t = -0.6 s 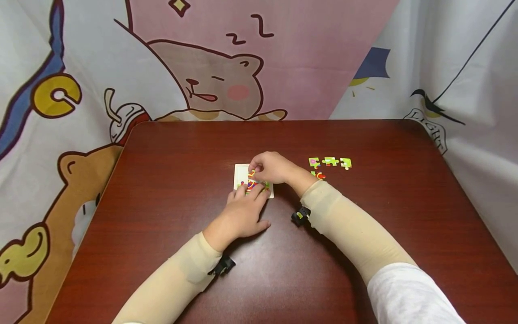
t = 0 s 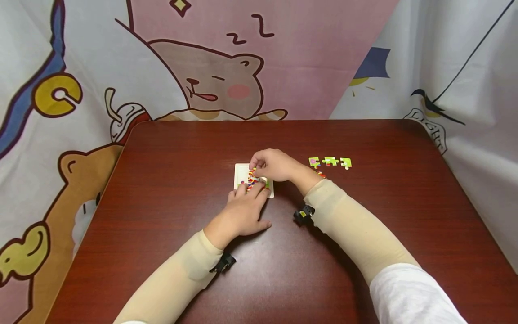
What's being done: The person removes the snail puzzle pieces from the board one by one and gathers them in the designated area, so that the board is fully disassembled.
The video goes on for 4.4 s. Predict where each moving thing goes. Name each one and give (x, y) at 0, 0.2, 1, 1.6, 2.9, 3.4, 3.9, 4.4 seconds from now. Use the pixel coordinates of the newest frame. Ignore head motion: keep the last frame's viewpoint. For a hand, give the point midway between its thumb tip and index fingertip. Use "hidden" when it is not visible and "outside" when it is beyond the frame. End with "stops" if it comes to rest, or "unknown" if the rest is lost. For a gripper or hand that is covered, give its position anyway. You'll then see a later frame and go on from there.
orange and purple center puzzle piece: (253, 174) (265, 169) (334, 176) stops
left hand: (276, 208) (276, 208) (276, 208) (276, 208) (258, 206) stops
right hand: (259, 172) (271, 166) (341, 172) (338, 170) (332, 164) (294, 165) (269, 178) (269, 180)

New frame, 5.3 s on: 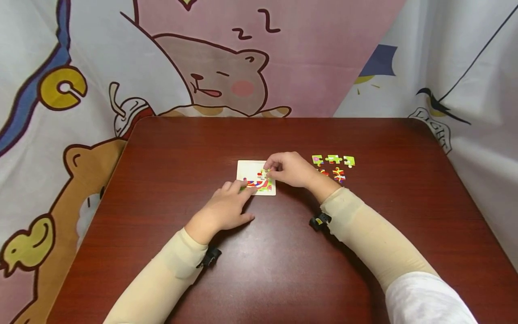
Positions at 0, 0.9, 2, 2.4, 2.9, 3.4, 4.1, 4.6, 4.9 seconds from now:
green and white edge puzzle piece: (264, 174) (320, 164) (353, 176) stops
left hand: (261, 203) (261, 203) (268, 210) (275, 216) (276, 218) (277, 212) (276, 209) (275, 205) (276, 201)
right hand: (272, 173) (328, 160) (360, 171) (360, 172) (358, 173) (354, 168) (266, 175) (251, 173) (250, 175)

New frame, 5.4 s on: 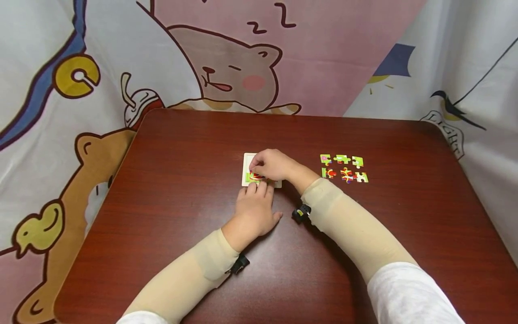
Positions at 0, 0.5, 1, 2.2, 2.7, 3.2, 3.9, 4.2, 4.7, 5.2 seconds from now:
green corner puzzle piece with magenta patch: (250, 177) (251, 177) (246, 178) (227, 190) (230, 189) (230, 190) (230, 183) (266, 164) (319, 179) (329, 187)
right hand: (258, 170) (258, 169) (258, 171) (234, 191) (236, 190) (239, 192) (238, 186) (268, 166) (325, 178) (336, 188)

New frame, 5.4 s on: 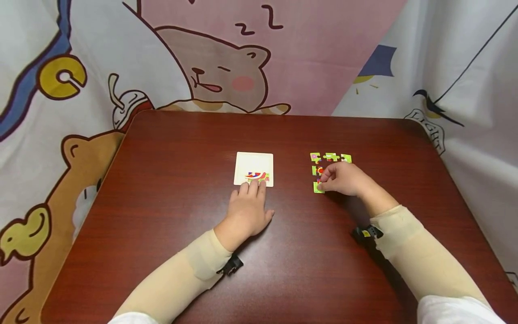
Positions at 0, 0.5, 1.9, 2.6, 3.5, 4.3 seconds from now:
red and purple striped edge puzzle piece: (253, 176) (253, 176) (252, 176) (253, 175) (297, 168) (338, 186)
right hand: (326, 187) (318, 180) (262, 172) (262, 174) (307, 166) (345, 184)

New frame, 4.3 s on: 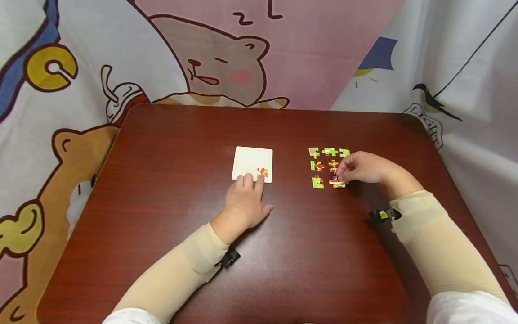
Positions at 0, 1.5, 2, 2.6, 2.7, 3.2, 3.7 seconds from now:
right hand: (345, 180) (293, 169) (270, 171) (271, 172) (271, 172) (271, 169) (280, 164)

